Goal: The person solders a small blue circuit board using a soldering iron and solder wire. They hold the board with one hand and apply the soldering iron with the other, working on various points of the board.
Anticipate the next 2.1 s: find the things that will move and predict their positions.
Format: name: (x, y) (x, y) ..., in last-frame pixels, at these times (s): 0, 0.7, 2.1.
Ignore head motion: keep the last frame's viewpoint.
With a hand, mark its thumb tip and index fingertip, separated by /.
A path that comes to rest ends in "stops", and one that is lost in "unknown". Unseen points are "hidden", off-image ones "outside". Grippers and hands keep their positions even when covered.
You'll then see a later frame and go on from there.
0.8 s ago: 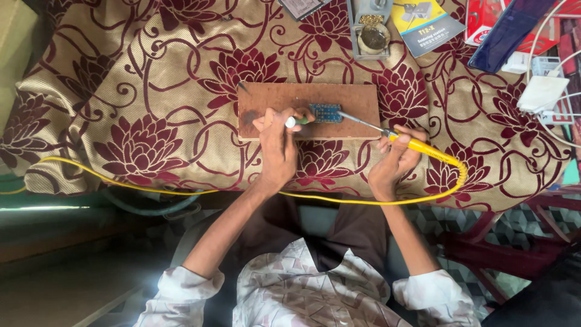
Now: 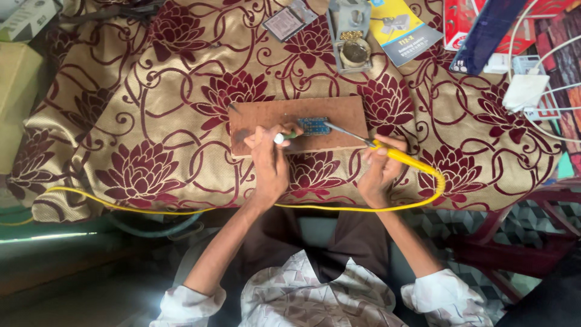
yellow soldering iron: (390, 152) (383, 155) (391, 137)
green and white solder wire tube: (284, 137) (277, 137) (266, 109)
left hand: (280, 141)/(288, 132) (273, 139)/(283, 132) (249, 126)/(269, 106)
right hand: (382, 147)/(379, 137) (373, 153)/(371, 138) (387, 124)/(382, 111)

